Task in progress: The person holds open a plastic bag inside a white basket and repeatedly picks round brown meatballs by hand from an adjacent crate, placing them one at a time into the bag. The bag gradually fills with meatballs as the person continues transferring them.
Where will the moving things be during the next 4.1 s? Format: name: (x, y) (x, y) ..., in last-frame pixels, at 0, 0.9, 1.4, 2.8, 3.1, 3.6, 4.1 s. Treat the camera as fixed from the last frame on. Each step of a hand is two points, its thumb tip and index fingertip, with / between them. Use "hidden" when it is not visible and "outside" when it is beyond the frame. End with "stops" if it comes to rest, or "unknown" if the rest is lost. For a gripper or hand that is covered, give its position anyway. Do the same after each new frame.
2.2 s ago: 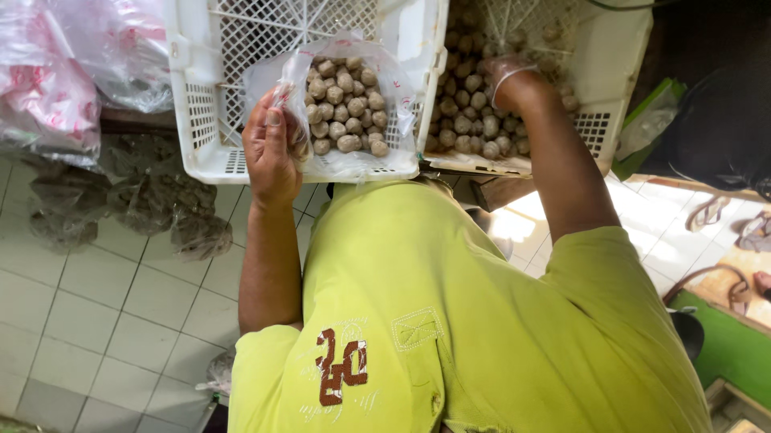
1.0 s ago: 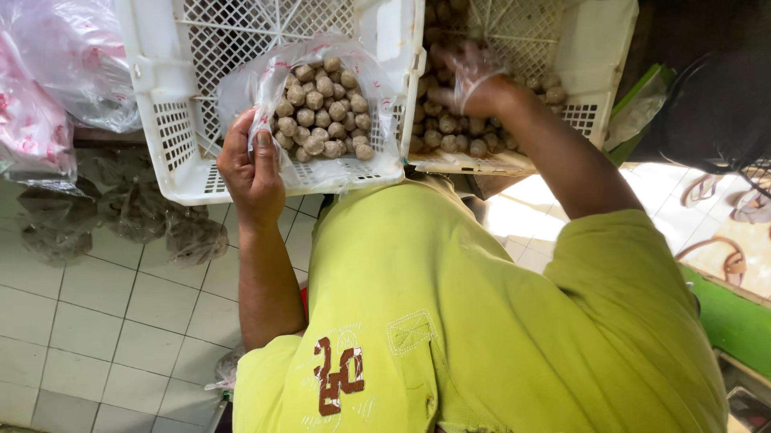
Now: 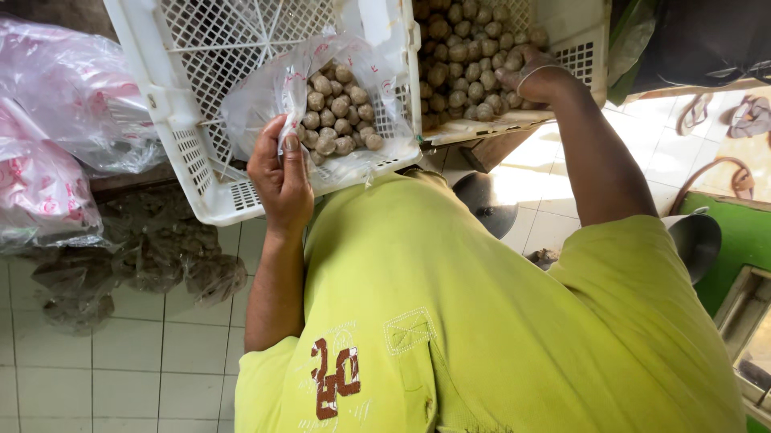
left hand: (292, 137)/(293, 119) (284, 140)/(283, 122) (261, 144)/(262, 128) (255, 136)/(254, 123) (294, 132)/(288, 117) (310, 106)/(291, 89) (291, 119)/(281, 106)
right hand: (494, 75)/(524, 46) (492, 50)/(516, 14) (456, 79)/(473, 80) (424, 127)/(405, 102) (445, 86)/(426, 57) outside (471, 97)/(455, 66)

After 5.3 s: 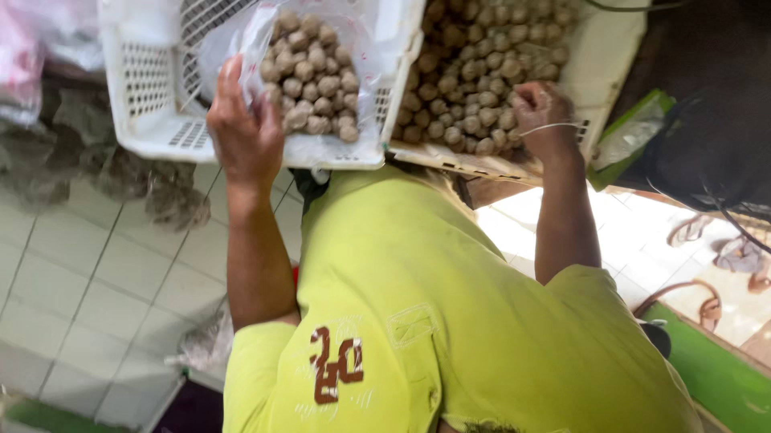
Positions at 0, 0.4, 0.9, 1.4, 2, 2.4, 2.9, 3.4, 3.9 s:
left hand: (267, 91)/(240, 58) (278, 86)/(258, 56) (294, 90)/(270, 39) (264, 91)/(267, 71) (279, 96)/(284, 78) (281, 90)/(286, 73) (287, 88)/(289, 67) (276, 90)/(279, 71) (267, 92)/(276, 76)
right hand: (516, 99)/(519, 92) (510, 84)/(498, 66) (506, 53)/(479, 83) (477, 79)/(484, 60) (486, 114)/(488, 103) (394, 126)/(393, 78) (442, 86)/(434, 70) (396, 101)/(388, 68) (450, 115)/(445, 77)

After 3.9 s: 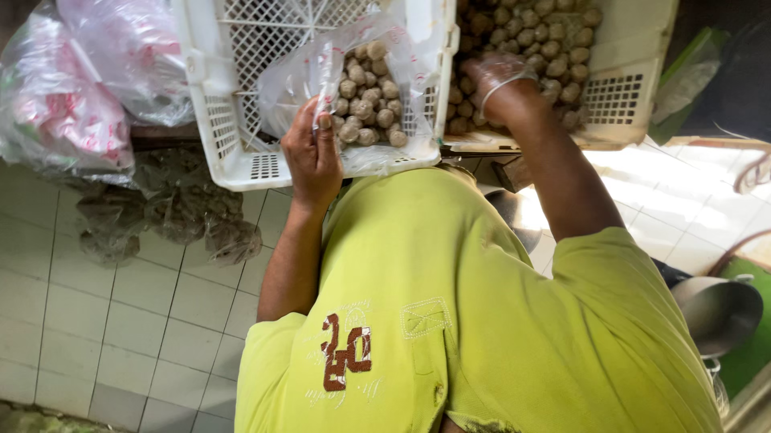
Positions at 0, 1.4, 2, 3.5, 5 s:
right hand: (485, 102)/(473, 66) (485, 32)/(487, 32) (458, 108)/(454, 90) (474, 78)/(470, 67) (435, 104)/(423, 71)

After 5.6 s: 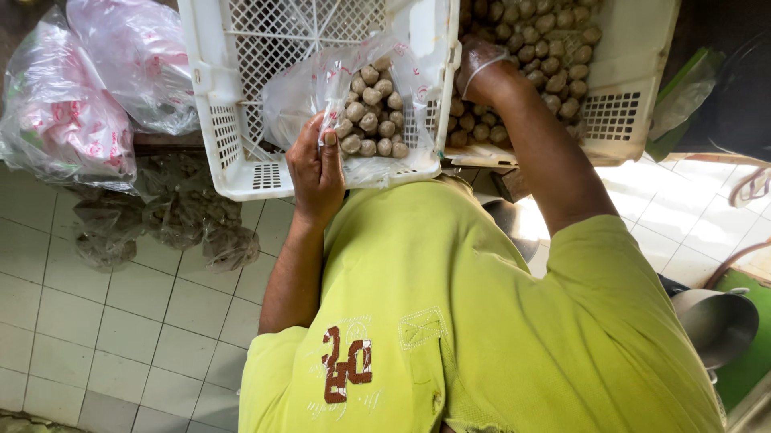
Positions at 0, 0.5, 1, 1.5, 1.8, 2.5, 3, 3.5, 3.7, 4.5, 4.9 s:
round brown meatball: hidden hidden hidden hidden hidden hidden hidden (490, 49) (424, 94) hidden hidden
left hand: (331, 130)/(330, 112) (333, 131)/(329, 114) (320, 131)/(316, 112) (327, 120)/(326, 105) (341, 121)/(338, 105) (349, 127)/(349, 108) (342, 135)/(345, 117) (337, 126)/(337, 110) (334, 126)/(332, 109) (331, 130)/(334, 112) (327, 130)/(335, 110)
right hand: (467, 74)/(458, 64) (484, 94)/(472, 81) outside (504, 63)/(491, 53) (455, 111)/(444, 73) (487, 96)/(481, 94) (485, 57)/(483, 41) (470, 61)/(468, 52) (425, 121)/(414, 84) (481, 100)/(485, 86) (487, 42)/(485, 25)

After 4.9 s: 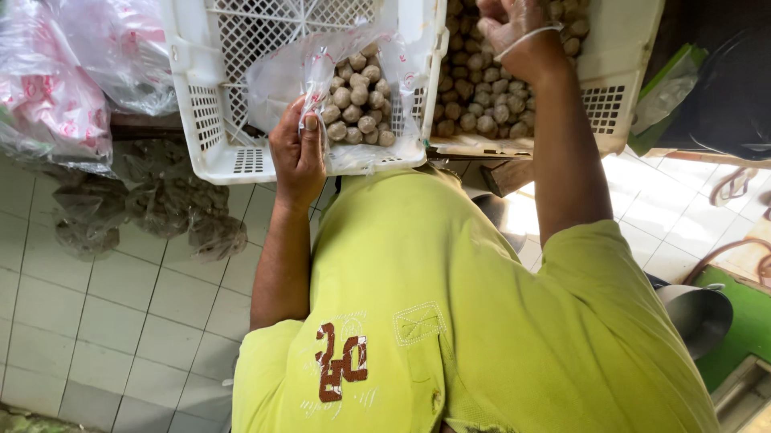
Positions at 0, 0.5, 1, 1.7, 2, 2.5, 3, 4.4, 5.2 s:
left hand: (313, 114)/(321, 95) (319, 114)/(323, 96) (311, 117)/(320, 95) (320, 112)/(324, 97) (311, 117)/(320, 97) (304, 113)/(313, 92) (306, 102)/(311, 82) (348, 93)/(365, 78) (342, 95)/(361, 80)
right hand: (476, 32)/(474, 14) (450, 83)/(452, 72) (491, 55)/(488, 38) (459, 58)/(455, 73) (475, 23)/(470, 2) (486, 57)/(490, 44) (386, 130)/(371, 110) (511, 83)/(514, 82) (504, 71)/(502, 85)

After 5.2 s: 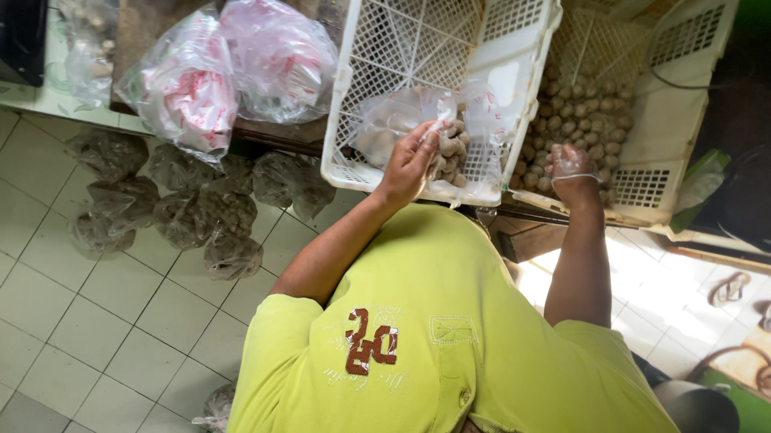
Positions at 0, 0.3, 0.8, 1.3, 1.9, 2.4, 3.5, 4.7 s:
left hand: (435, 137)/(452, 128) (416, 139)/(429, 123) (394, 142)/(406, 127) (397, 141)/(407, 124) (395, 141)/(406, 125) (407, 139)/(419, 121) (391, 147)/(400, 130) (406, 143)/(418, 126)
right hand: (555, 146)/(550, 157) (588, 128)/(579, 127) (529, 92)/(531, 87) (531, 131)/(525, 118) (519, 112)/(513, 97) (533, 149)/(518, 140) (531, 123)/(529, 108) (492, 162)/(484, 133)

